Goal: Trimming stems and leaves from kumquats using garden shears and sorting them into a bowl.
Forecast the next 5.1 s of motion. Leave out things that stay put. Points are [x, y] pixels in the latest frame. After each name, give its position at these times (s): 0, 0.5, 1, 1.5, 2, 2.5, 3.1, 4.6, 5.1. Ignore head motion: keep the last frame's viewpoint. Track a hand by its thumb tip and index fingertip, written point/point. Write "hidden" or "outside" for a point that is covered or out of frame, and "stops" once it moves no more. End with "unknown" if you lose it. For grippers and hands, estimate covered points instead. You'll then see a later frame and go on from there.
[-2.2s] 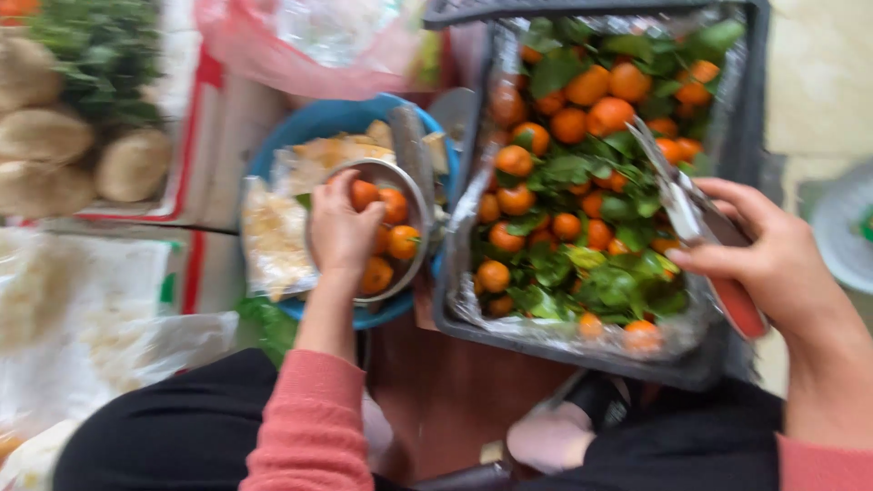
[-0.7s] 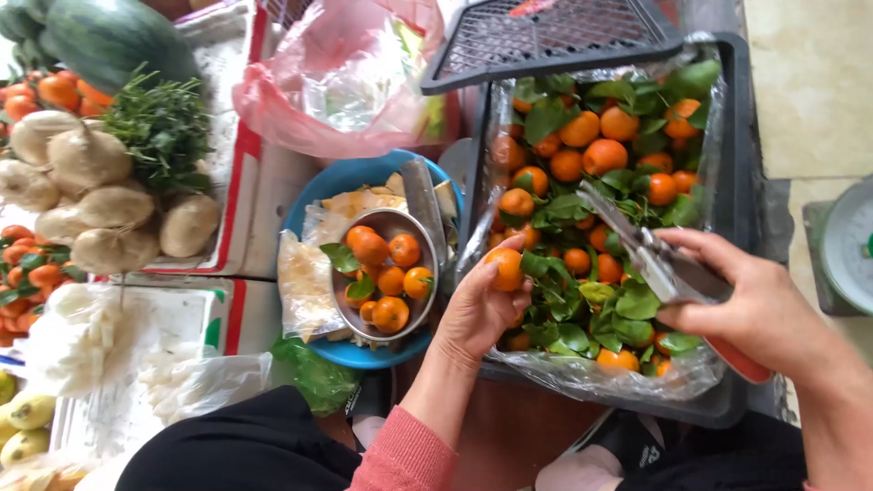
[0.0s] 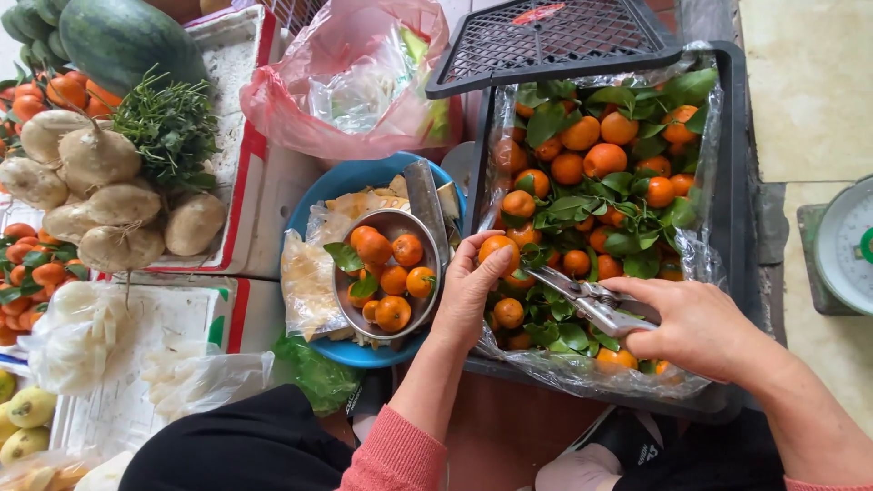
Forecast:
garden shears with red handles: [595, 303] [592, 308] [612, 281] [634, 259] [715, 251] [712, 246] [708, 251] [632, 295] [593, 300]
orange kumquat: [498, 254] [504, 251] [399, 252] [395, 261] [398, 270] stops
left hand: [506, 251]/[501, 237] [512, 249]/[501, 226] [403, 251]/[390, 242] [387, 259]/[358, 238] [628, 329]/[632, 293] [566, 296]/[573, 284] [580, 315]/[566, 308] [509, 266]/[534, 261] [517, 270]/[531, 270]
right hand: [638, 342]/[602, 284] [631, 339]/[597, 289] [646, 317]/[633, 255] [663, 311]/[651, 246] [744, 300]/[737, 230] [745, 300]/[743, 226] [739, 306]/[743, 229] [660, 342]/[645, 263] [620, 343]/[604, 275]

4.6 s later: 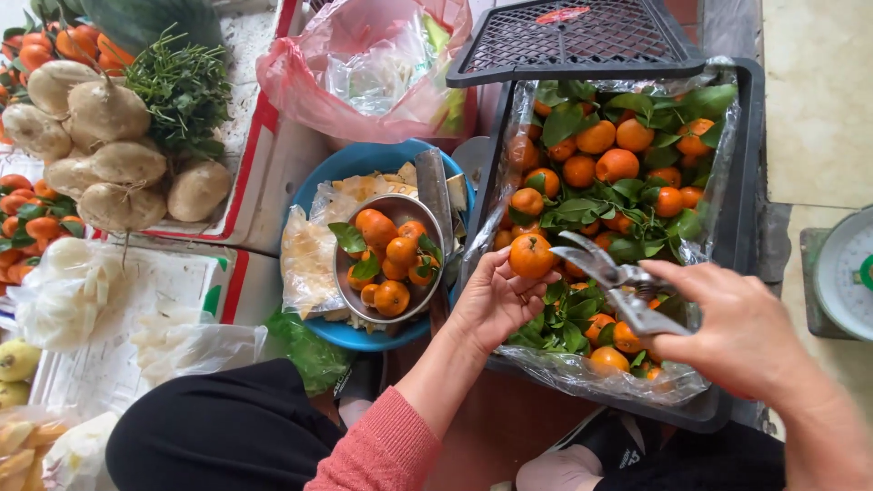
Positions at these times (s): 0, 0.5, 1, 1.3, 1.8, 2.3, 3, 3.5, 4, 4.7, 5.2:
garden shears with red handles: [630, 292] [591, 294] [609, 280] [635, 262] [765, 238] [781, 232] [748, 229] [740, 226] [734, 223] [732, 253] [722, 258]
orange kumquat: [531, 255] [535, 264] [465, 226] [404, 199] [402, 210] stops
orange kumquat: hidden hidden hidden hidden hidden [607, 288] [505, 272] [372, 269] [375, 271] [369, 278] [372, 278]
left hand: [512, 254]/[537, 252] [520, 259]/[533, 261] [468, 232]/[451, 221] [408, 210]/[399, 186] [628, 346]/[633, 326] [611, 286]/[607, 264] [492, 272]/[503, 263] [357, 260]/[369, 268] [353, 264]/[369, 275] [366, 269]/[361, 271] [367, 273]/[365, 270]
right hand: [653, 338]/[646, 262] [615, 337]/[605, 271] [622, 320]/[617, 267] [640, 302]/[649, 243] [736, 273]/[768, 207] [752, 275]/[783, 203] [730, 280]/[744, 207] unknown

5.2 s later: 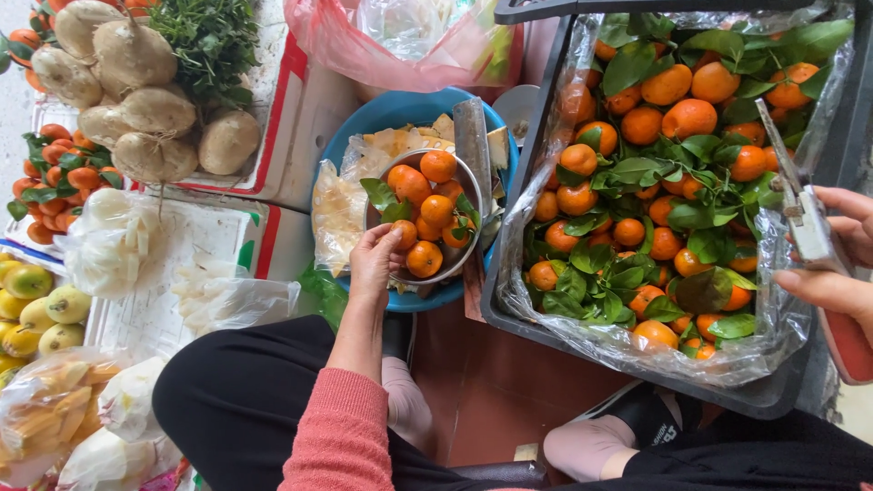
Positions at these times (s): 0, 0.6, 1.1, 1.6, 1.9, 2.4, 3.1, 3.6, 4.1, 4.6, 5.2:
garden shears with red handles: [806, 225] [818, 225] [838, 219] [800, 228] [784, 222] [816, 228] [861, 215] [848, 221] [834, 228] [692, 276] [650, 269]
orange kumquat: [653, 338] [665, 334] [669, 315] [584, 259] [509, 248] [561, 261] [536, 271] stops
orange kumquat: hidden hidden hidden hidden hidden hidden hidden hidden [627, 277] [553, 226] [550, 210]
left hand: [398, 230]/[395, 226] [657, 326]/[668, 320] [675, 338]/[661, 303] [570, 262]/[577, 237] [510, 273]/[503, 228] [569, 286]/[572, 215] [707, 298]/[694, 276] [724, 296]/[745, 285] [637, 287]/[624, 268] [543, 215]/[537, 208] [558, 229]/[538, 199]
right hand: [780, 280]/[809, 194] [789, 276]/[821, 185] [806, 270]/[843, 180] [772, 274]/[805, 193] [761, 272]/[789, 192] [795, 279]/[832, 192] [823, 270]/outside [818, 273]/[871, 182] [808, 285]/[862, 186] [724, 333]/[694, 252] [681, 312]/[656, 244]

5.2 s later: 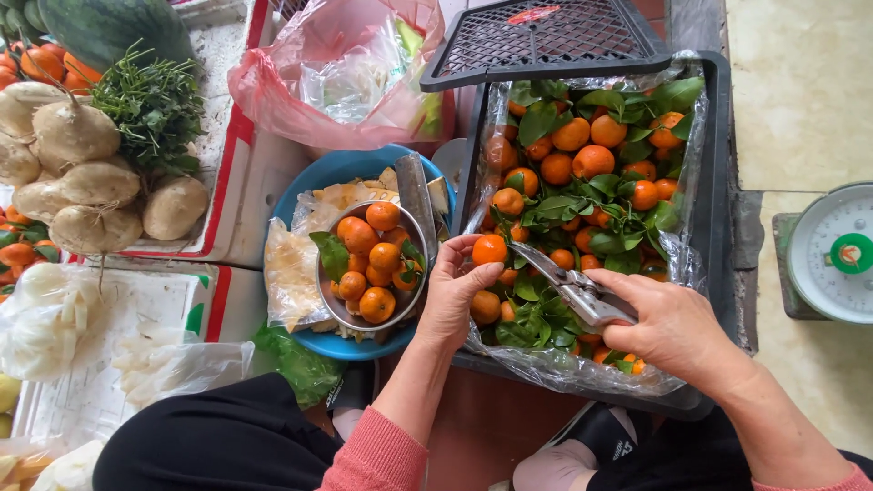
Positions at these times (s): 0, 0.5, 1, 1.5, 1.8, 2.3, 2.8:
garden shears with red handles: [584, 296] [603, 277] [573, 294] [600, 274] [572, 300] [581, 298] [614, 265]
orange kumquat: [490, 251] [482, 256] [496, 255] [491, 246] [486, 249] [488, 251] [459, 257]
left hand: [498, 267]/[478, 241] [467, 252]/[467, 240] [517, 269]/[485, 237] [504, 255]/[475, 238] [502, 258]/[469, 240] [511, 268]/[474, 234] [436, 256]/[452, 247]
right hand: [614, 333]/[586, 273] [620, 316]/[597, 258] [582, 336]/[576, 270] [596, 313]/[596, 261] [584, 342]/[574, 275] [582, 336]/[573, 287] [620, 308]/[625, 249]

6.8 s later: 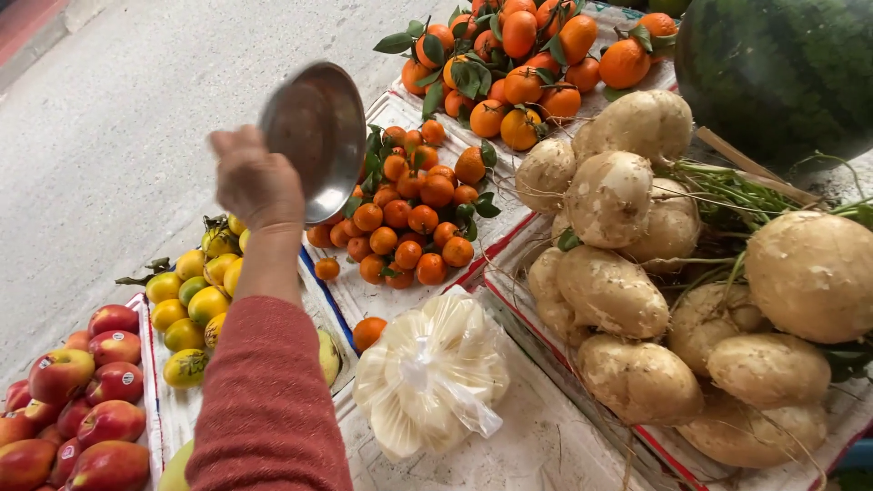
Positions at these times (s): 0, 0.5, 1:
round metal bowl: [312, 142] [221, 92] outside
left hand: [262, 162]/[256, 156] [263, 171]/[229, 166] outside

